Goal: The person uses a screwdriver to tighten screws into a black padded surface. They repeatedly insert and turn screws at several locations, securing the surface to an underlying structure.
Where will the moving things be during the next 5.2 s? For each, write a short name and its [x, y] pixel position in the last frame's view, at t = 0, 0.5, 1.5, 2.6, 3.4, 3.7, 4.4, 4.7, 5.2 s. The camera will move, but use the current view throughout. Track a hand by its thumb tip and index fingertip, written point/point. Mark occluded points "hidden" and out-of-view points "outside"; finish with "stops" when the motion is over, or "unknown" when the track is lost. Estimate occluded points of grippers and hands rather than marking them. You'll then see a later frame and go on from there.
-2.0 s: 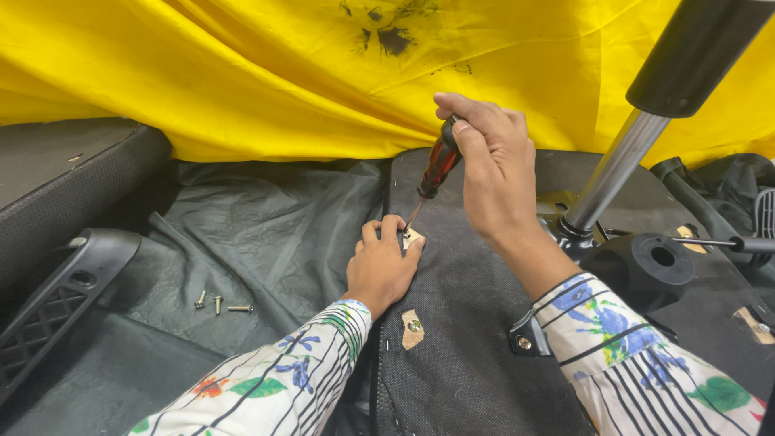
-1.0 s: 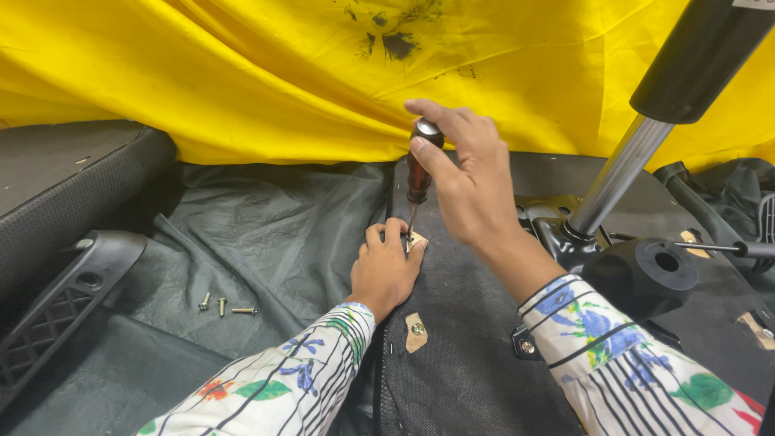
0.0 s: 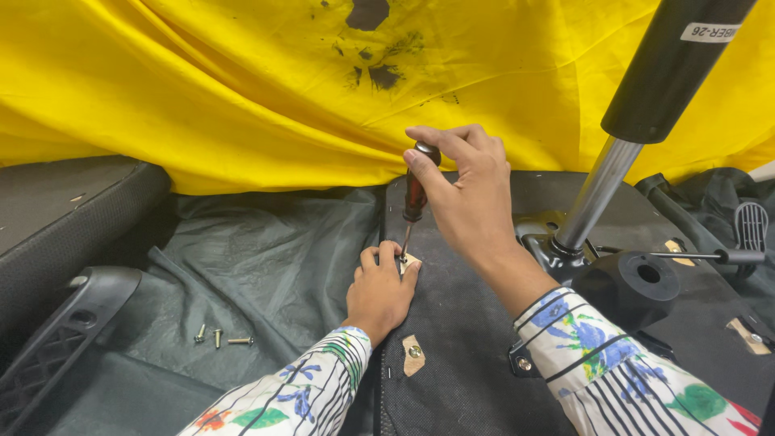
red and black screwdriver: [415, 202] [432, 202] [432, 208] [427, 207] [417, 207] stops
right hand: [414, 159]/[416, 134] [441, 159]/[449, 144] [442, 177]/[451, 148] [446, 174]/[439, 145] [423, 172]/[422, 148] [430, 164]/[426, 143] [438, 165]/[435, 133] [423, 171]/[424, 150] [424, 171]/[425, 145]

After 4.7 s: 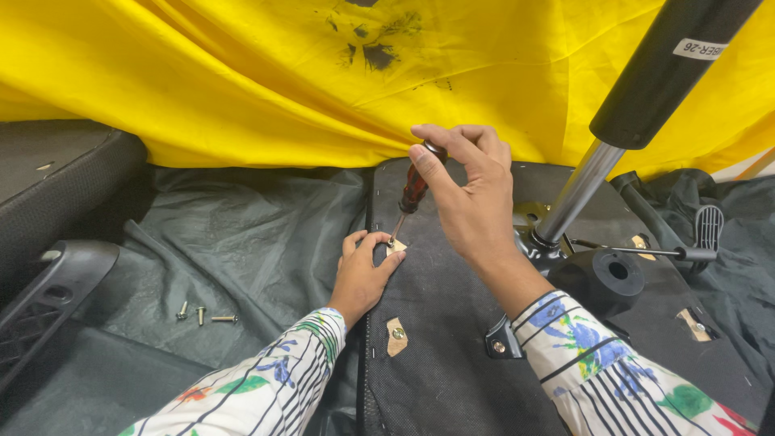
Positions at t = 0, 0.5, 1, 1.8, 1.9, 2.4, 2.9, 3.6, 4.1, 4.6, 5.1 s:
right hand: [420, 157]/[422, 135] [420, 157]/[423, 131] [425, 155]/[431, 129] [422, 151]/[422, 129] [422, 147]/[423, 126] [422, 149]/[423, 122] [432, 139]/[425, 117] [431, 145]/[426, 126] [432, 141]/[428, 119] [447, 137]/[440, 122] [441, 141]/[433, 127]

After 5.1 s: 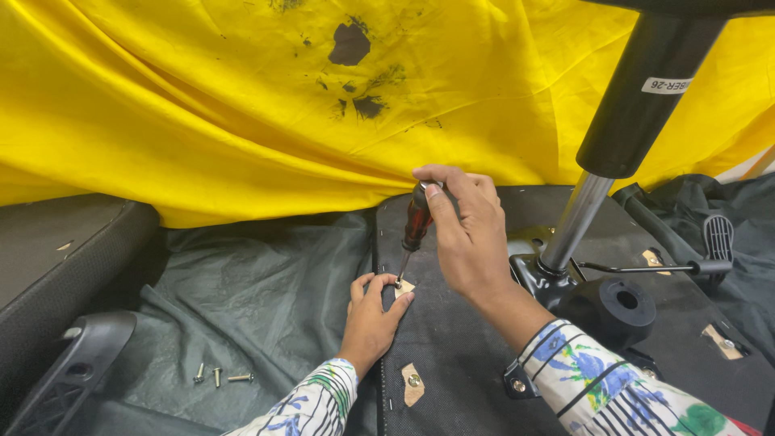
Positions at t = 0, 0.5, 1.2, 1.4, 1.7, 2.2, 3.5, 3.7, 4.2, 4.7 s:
red and black screwdriver: [415, 231] [411, 233] [408, 237] [409, 235] [409, 236] [411, 235] [434, 244] [427, 274] [405, 255] [405, 255]
left hand: [409, 296]/[394, 281] [409, 298]/[394, 281] [410, 296]/[394, 280] [410, 298]/[395, 282] [409, 297]/[394, 282] [410, 297]/[393, 280] [409, 297]/[392, 281] [408, 298]/[391, 277] [407, 299]/[375, 273] [405, 300]/[378, 272]
right hand: [431, 191]/[422, 177] [424, 199]/[415, 175] [406, 202]/[408, 181] [420, 195]/[410, 171] [413, 198]/[409, 177] [422, 198]/[417, 173] [442, 253]/[460, 238] [438, 307]/[450, 297] [392, 283]/[410, 280] [392, 290]/[405, 279]

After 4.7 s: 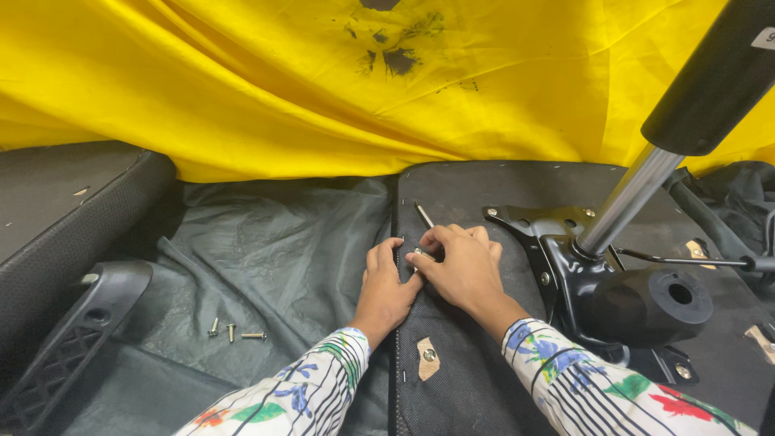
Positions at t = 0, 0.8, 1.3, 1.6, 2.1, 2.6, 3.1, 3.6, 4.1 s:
right hand: [411, 259]/[425, 248] [422, 256]/[413, 251] [421, 260]/[415, 249] [416, 257]/[422, 253] [416, 257]/[423, 252] [419, 260]/[423, 255] [422, 260]/[419, 255] [423, 257]/[411, 257] [422, 258]/[410, 256]

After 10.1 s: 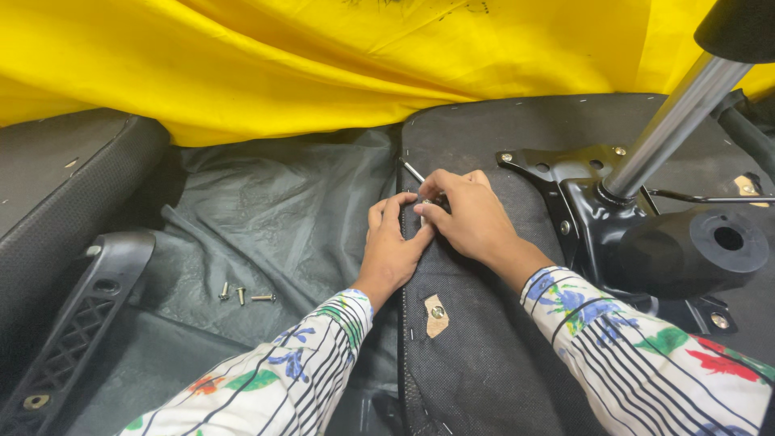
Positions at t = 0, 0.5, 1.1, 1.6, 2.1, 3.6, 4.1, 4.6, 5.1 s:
left hand: [433, 223]/[412, 196] [433, 224]/[412, 195] [433, 225]/[412, 197] [434, 225]/[409, 198] [435, 224]/[411, 196] [433, 223]/[410, 195] [435, 226]/[413, 196] [437, 224]/[412, 196] [408, 213]/[412, 205]
right hand: [421, 211]/[426, 197] [423, 211]/[422, 204] [424, 211]/[424, 198] [440, 214]/[407, 200] [430, 211]/[421, 201] [424, 213]/[411, 198] [428, 214]/[417, 207] [438, 204]/[426, 203] [417, 209]/[417, 201]

